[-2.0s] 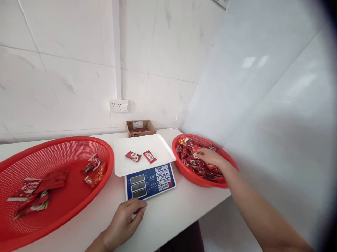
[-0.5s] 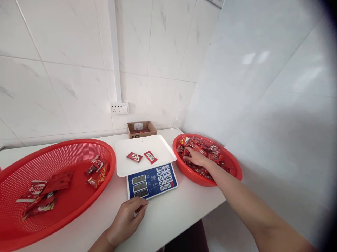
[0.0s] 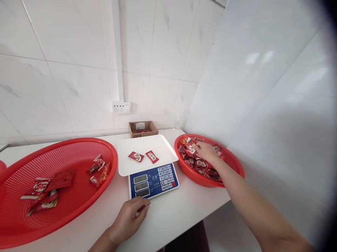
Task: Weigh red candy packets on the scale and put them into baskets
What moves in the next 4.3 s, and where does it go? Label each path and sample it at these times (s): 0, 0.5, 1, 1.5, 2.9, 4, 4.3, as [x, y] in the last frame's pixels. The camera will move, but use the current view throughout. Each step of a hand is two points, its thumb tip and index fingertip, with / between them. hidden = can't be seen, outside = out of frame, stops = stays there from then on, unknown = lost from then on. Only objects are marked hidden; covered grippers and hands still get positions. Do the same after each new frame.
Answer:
bunch of red and white candy packets: [192, 149] [158, 150] [153, 156] [153, 158] [153, 158] [157, 155] [156, 156]
right hand: [193, 145]/[196, 150] [158, 145]/[161, 149] [150, 150]/[154, 150] [155, 147]/[156, 144] [160, 148]/[160, 150] [132, 165]/[133, 158] [165, 153]/[163, 146]

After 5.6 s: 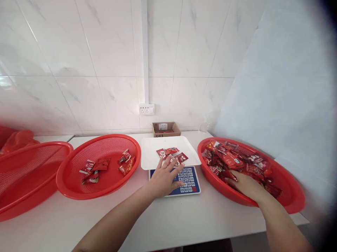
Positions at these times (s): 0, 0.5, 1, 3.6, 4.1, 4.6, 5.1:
round red perforated basket: [29, 176] [29, 176] [29, 176] [106, 142] [114, 146] [111, 151] [109, 161]
left hand: [184, 184]/[183, 166] [181, 175]/[178, 158] [183, 156]/[179, 151] [125, 155]/[121, 147] [122, 175]/[126, 163] [122, 170]/[128, 163] [178, 170]/[175, 161]

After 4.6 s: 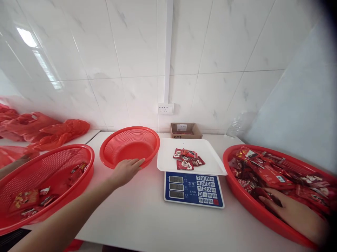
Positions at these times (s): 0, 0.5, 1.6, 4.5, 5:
round red perforated basket: [130, 148] [126, 157] stops
bunch of red and white candy packets: [190, 160] [193, 159] [196, 160] [139, 167] [139, 171]
left hand: [139, 167]/[144, 160] [197, 176]/[194, 166] [191, 165]/[188, 157] [150, 161]/[147, 158] [141, 176]/[147, 164]

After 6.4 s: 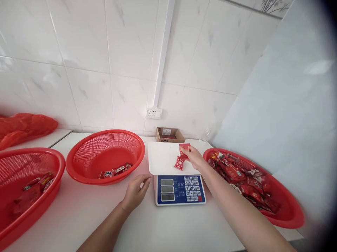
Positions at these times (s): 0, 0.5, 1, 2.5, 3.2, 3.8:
left hand: [149, 179]/[152, 179] [152, 182]/[154, 181] [156, 185]/[158, 184] [155, 183]/[157, 184] [157, 186]/[157, 186] [157, 185]/[158, 186]
right hand: [179, 148]/[180, 148] [202, 156]/[201, 152] unknown

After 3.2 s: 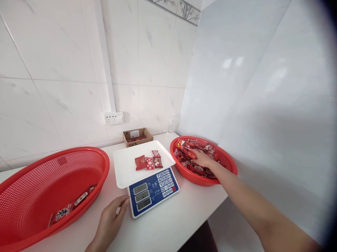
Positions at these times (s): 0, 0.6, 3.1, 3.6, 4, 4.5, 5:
red candy packet with gold print: hidden [197, 152] [141, 154] stops
right hand: [192, 161]/[190, 149] [201, 155]/[197, 151] [204, 163]/[202, 162] unknown

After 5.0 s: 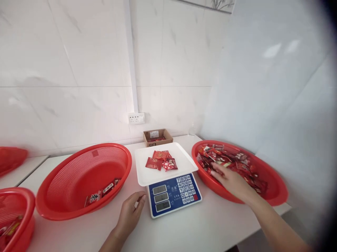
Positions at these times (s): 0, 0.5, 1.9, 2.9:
round red perforated basket: [85, 181] [85, 181] [85, 181] [96, 178]
pair of plain and dotted red candy packets: [155, 164] [155, 164] [163, 164] [155, 168]
red candy packet with gold print: [161, 155] [161, 155] [167, 159] [163, 159]
left hand: [146, 196]/[148, 197] [162, 179]/[162, 174] [172, 161]/[165, 153] [102, 203]/[105, 191]
right hand: [212, 171]/[210, 163] [208, 181]/[205, 172] [209, 184]/[204, 174] [208, 186]/[205, 173]

